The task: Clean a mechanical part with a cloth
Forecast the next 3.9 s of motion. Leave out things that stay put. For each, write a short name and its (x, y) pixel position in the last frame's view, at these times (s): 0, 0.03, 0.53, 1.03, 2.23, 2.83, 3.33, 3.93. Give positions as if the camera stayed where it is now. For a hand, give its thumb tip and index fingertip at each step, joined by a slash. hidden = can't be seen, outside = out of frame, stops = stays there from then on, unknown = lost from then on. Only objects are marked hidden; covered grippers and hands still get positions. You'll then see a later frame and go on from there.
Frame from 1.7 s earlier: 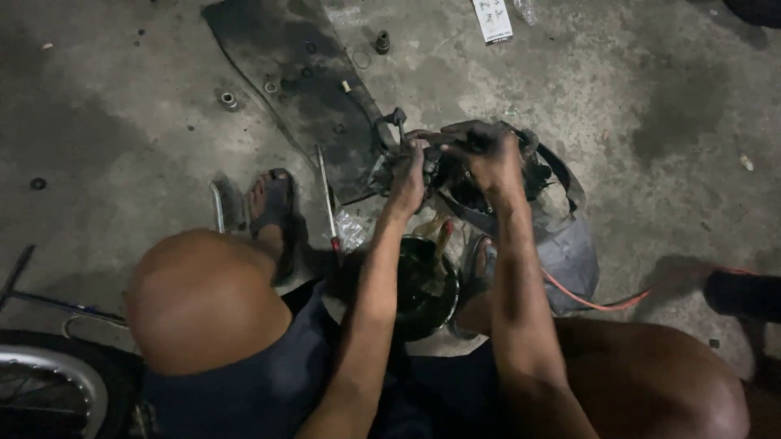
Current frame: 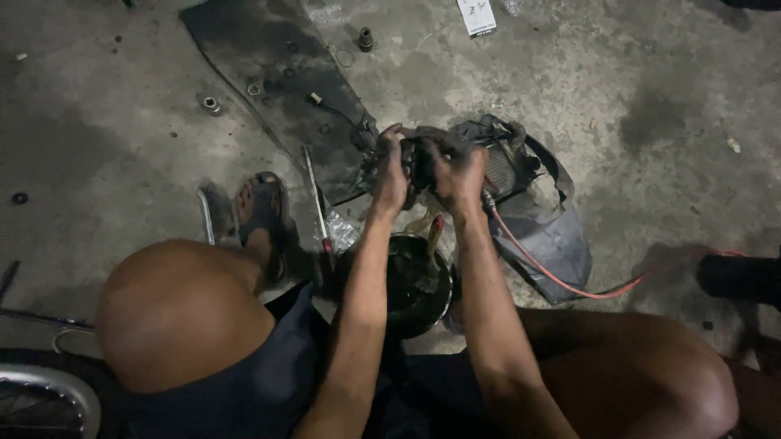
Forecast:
round stator coil with wire lead: (408, 163) (407, 162) (403, 164) (403, 169) (390, 156) (384, 150) (383, 151) (383, 157)
dark greasy cloth: (434, 146) (435, 146) (437, 140) (443, 147) (461, 147) (413, 158) (450, 153) (421, 154)
left hand: (386, 124)/(405, 117) (383, 126)/(405, 116) (391, 135)/(417, 128) (402, 166)/(406, 125) (332, 144)/(385, 118) (337, 125)/(381, 133) (335, 128)/(379, 130) (359, 128)/(381, 131)
right hand: (423, 138)/(428, 138) (426, 137)/(430, 137) (413, 136)/(419, 136) (442, 144)/(442, 146) (461, 117)/(465, 114) (384, 163)/(396, 160) (459, 126)/(463, 123) (398, 144)/(401, 144)

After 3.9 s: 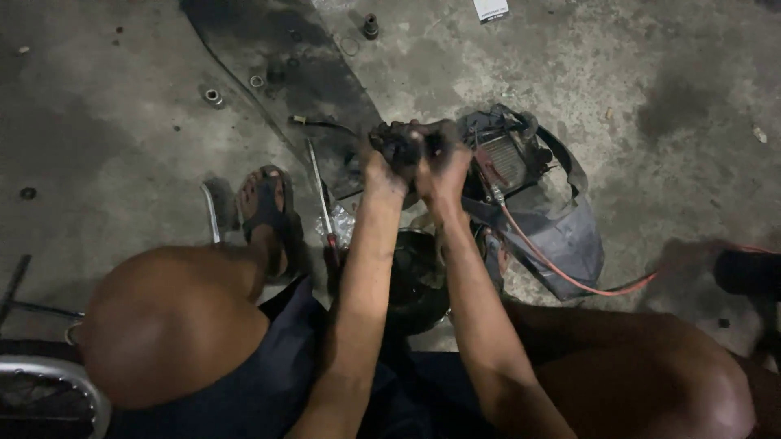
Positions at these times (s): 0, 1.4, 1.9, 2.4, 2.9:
round stator coil with wire lead: (395, 146) (392, 153) (397, 162) (376, 153) (372, 165)
dark greasy cloth: (434, 143) (435, 164) (430, 150) (449, 161) (407, 203)
left hand: (370, 117)/(393, 120) (345, 129)/(401, 115) (364, 132)/(399, 147) (330, 126)/(393, 107) (318, 142)/(378, 127)
right hand: (411, 133)/(414, 133) (403, 137)/(417, 141) (393, 152)/(414, 135) (443, 140)/(450, 130) (412, 200)/(417, 180)

